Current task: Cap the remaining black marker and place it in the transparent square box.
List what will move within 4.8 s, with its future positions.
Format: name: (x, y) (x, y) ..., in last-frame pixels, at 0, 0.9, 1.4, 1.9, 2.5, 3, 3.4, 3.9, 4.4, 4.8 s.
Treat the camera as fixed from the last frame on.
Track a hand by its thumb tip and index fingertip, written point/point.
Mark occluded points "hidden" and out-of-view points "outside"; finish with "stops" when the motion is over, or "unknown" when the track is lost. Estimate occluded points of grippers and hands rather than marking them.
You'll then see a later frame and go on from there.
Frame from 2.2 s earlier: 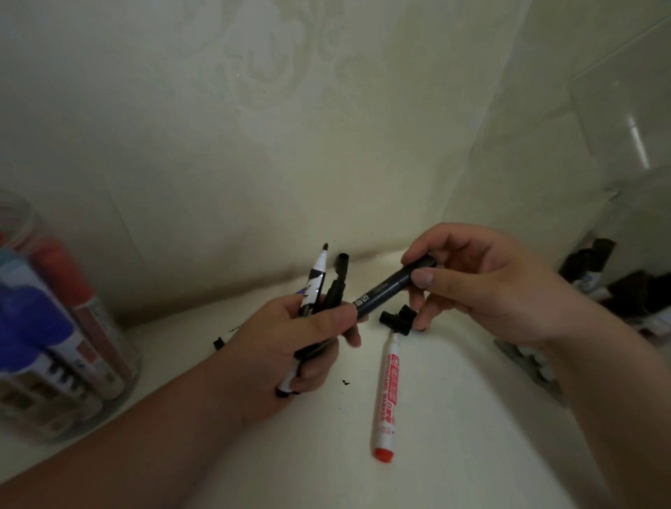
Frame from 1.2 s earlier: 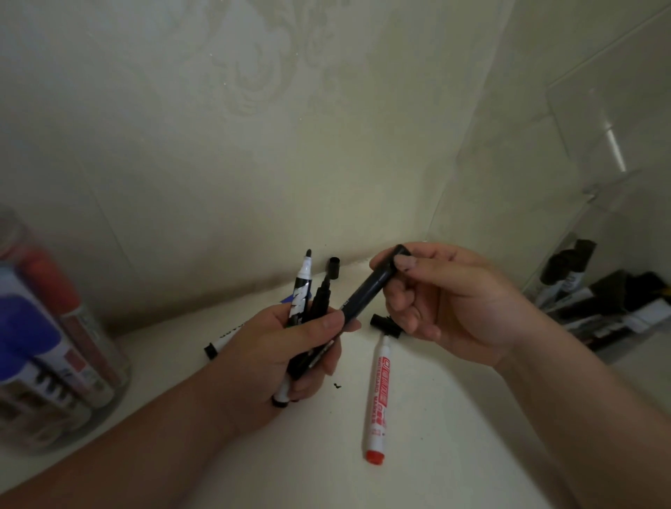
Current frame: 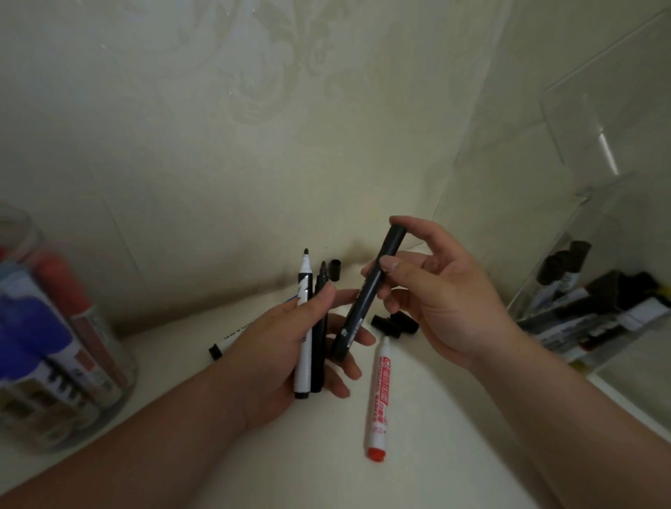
black marker with white lettering: (368, 291) outside hidden hidden hidden hidden hidden hidden hidden hidden
plain black marker: (319, 336) (319, 334) (310, 320) (330, 324) (336, 320) (336, 309) (336, 311) (338, 320) (348, 325) (359, 328)
black and white patterned marker: (304, 325) (300, 322) (288, 321) (307, 323) (346, 324) (339, 338) (337, 339) (311, 333) (321, 340) (324, 325)
black marker cap: (405, 322) (405, 322) (405, 322) (399, 300) (393, 283) (376, 317) (372, 321) (429, 235) (389, 288) (389, 310)
left hand: (337, 286)/(367, 294) (327, 310)/(331, 323) (317, 299)/(308, 311) (329, 294)/(332, 306) (372, 315)/(366, 319) (367, 336)/(378, 318) (363, 337)/(373, 324) (328, 288)/(340, 333) (341, 300)/(354, 322) (367, 327)/(372, 324)
right hand: (381, 265)/(385, 220) outside (410, 281)/(393, 268) (392, 298)/(389, 281) (398, 290)/(389, 271) (380, 312)/(386, 309) (378, 318)/(379, 309) (438, 222)/(437, 220) (403, 297)/(394, 275) (398, 313)/(390, 295)

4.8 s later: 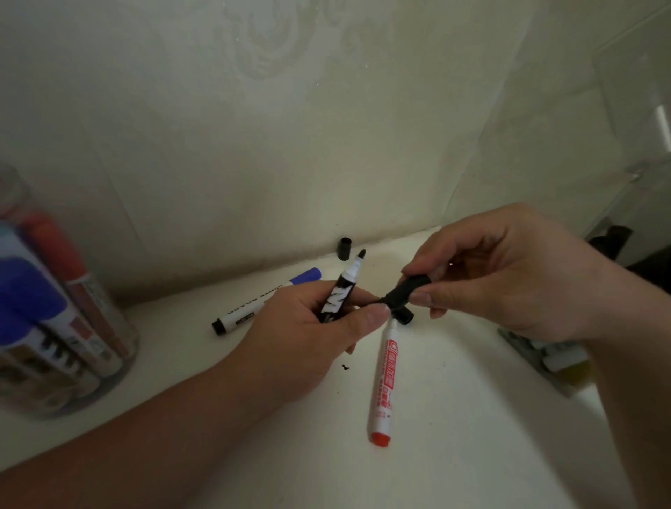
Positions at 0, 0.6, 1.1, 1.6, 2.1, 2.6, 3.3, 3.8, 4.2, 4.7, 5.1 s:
plain black marker: (371, 310) (369, 309) (376, 292) (351, 287) (523, 220) outside hidden hidden hidden hidden hidden
black and white patterned marker: (333, 304) (329, 306) (324, 296) (314, 306) (320, 294) (337, 298) (339, 301) (338, 301) (300, 279) (316, 291) (319, 299)
red and white marker: (386, 382) (386, 382) (386, 382) (386, 382) (386, 382) (386, 382) (386, 382) (363, 328) (338, 298) (346, 310) (355, 314)
black marker cap: (406, 291) (391, 300) (388, 287) (375, 250) (586, 135) outside hidden hidden hidden hidden hidden
black marker cap: (402, 314) (402, 314) (402, 314) (402, 314) (402, 314) (402, 314) (402, 314) (407, 309) (399, 305) (411, 260) (399, 283)
left hand: (380, 309)/(384, 305) (375, 313)/(383, 302) (370, 292)/(381, 300) (357, 278)/(379, 267) (351, 269)/(371, 276) (368, 310)/(365, 301) (391, 325)/(349, 331) (359, 335)/(346, 336) (340, 298)/(346, 303) (362, 297)/(376, 280) (361, 314)/(373, 300)
right hand: (415, 295)/(406, 275) (395, 301)/(398, 290) (379, 280)/(384, 280) (368, 264)/(370, 238) (543, 168)/(575, 112) outside (396, 288)/(394, 272) (403, 283)/(410, 299) (391, 306)/(401, 312) (417, 279)/(395, 262) (398, 295)/(386, 284)

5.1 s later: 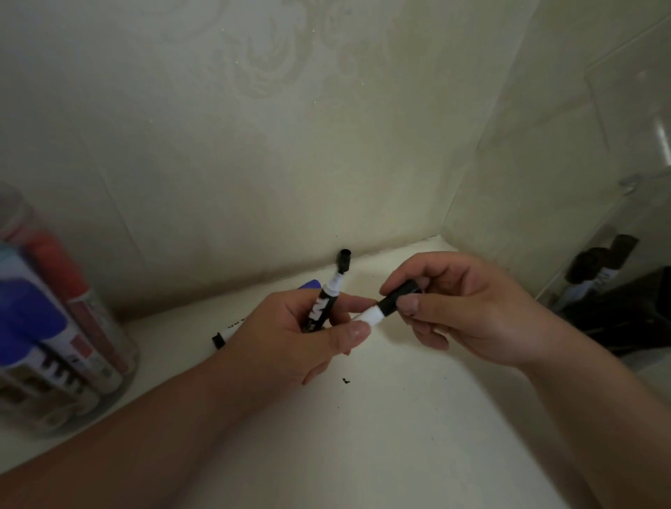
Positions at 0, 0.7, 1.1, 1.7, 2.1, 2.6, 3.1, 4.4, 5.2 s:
black and white patterned marker: (319, 314) (310, 316) (313, 320) (289, 302) (300, 298) (344, 319) (356, 330) (342, 325) (342, 311)
red and white marker: (354, 327) (353, 341) (356, 340) (328, 321) (317, 317) (363, 332) (373, 344) (368, 339) (348, 327)
black marker cap: (398, 297) (393, 313) (391, 317) (366, 276) (354, 262) (401, 308) (404, 329) (400, 321) (383, 302)
short black marker cap: (344, 259) (344, 259) (344, 259) (344, 259) (349, 252) (429, 265) (400, 310) (374, 299) (368, 278)
left hand: (361, 328)/(372, 313) (360, 338)/(377, 333) (358, 337)/(373, 334) (341, 297)/(344, 328) (296, 260)/(331, 276) (370, 317)/(365, 317) (378, 337)/(383, 329) (382, 341)/(361, 345) (392, 353)/(365, 330)
right hand: (398, 308)/(386, 298) (386, 321)/(384, 320) (384, 321)/(383, 330) (377, 216)/(365, 267) (344, 257)/(349, 266) (434, 262)/(442, 260) (411, 304)/(400, 300) (397, 336)/(392, 330) (360, 319)/(364, 327)

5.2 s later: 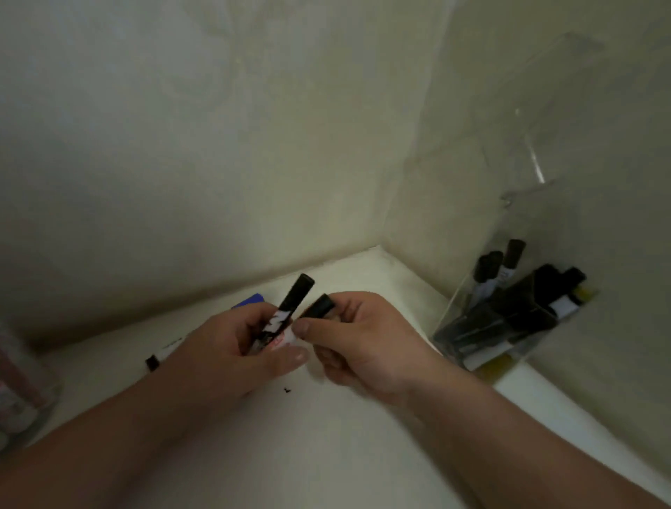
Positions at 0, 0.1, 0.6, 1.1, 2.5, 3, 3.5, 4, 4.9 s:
black and white patterned marker: (277, 321) (278, 313) (301, 304) outside hidden hidden hidden hidden hidden
red and white marker: (285, 336) (286, 329) (304, 325) outside hidden hidden hidden hidden hidden
white marker with blue cap: (178, 344) (178, 344) (178, 344) (238, 316) (412, 277) (402, 311) (322, 405) (399, 243) (441, 234)
black marker cap: (317, 310) (315, 299) (325, 283) outside hidden hidden hidden hidden hidden
short black marker cap: (300, 288) (296, 278) (316, 267) outside hidden hidden hidden hidden hidden
transparent square box with hinged lid: (508, 299) (508, 299) (508, 299) (508, 299) (508, 299) (508, 299) (508, 299) (508, 299) (413, 284)
left hand: (322, 357)/(301, 338) (306, 363)/(300, 325) (313, 342)/(320, 317) (246, 329)/(237, 303) (430, 216)/(448, 254) (433, 309)/(433, 314) (347, 417)/(364, 381) (408, 262)/(435, 209) (470, 358)/(392, 288)
right hand: (296, 327)/(300, 334) (294, 317)/(302, 328) (293, 292)/(304, 275) outside (479, 228)/(517, 181) (453, 311)/(442, 283) (367, 428)/(393, 419) (434, 217)/(462, 167) (445, 214)/(445, 187)

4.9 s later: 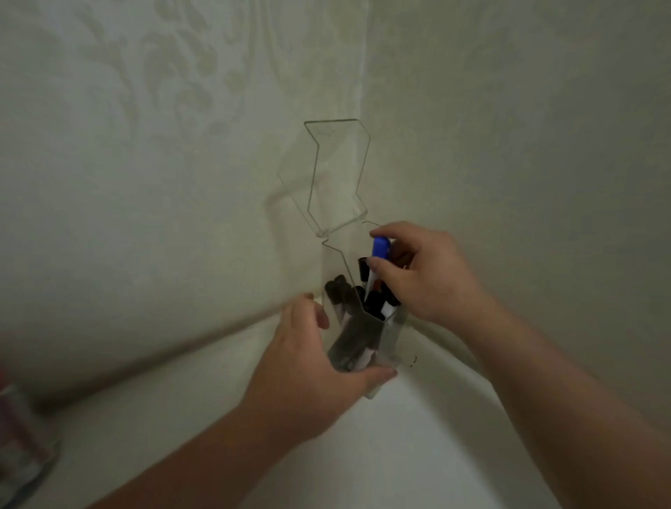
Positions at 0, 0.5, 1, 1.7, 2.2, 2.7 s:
white marker with blue cap: (374, 271) (385, 285) (346, 278) (322, 271) (328, 258) (328, 258)
transparent square box with hinged lid: (362, 315) (373, 307) (341, 299) (323, 284) stops
left hand: (393, 371)/(330, 321) (423, 378)/(350, 309) (357, 337)/(321, 287) (312, 229)/(307, 202) (179, 313)/(164, 287) outside
right hand: (369, 256)/(367, 234) (413, 239)/(395, 235) (384, 266)/(369, 263) (332, 206)/(338, 192) (283, 243)/(296, 213) outside

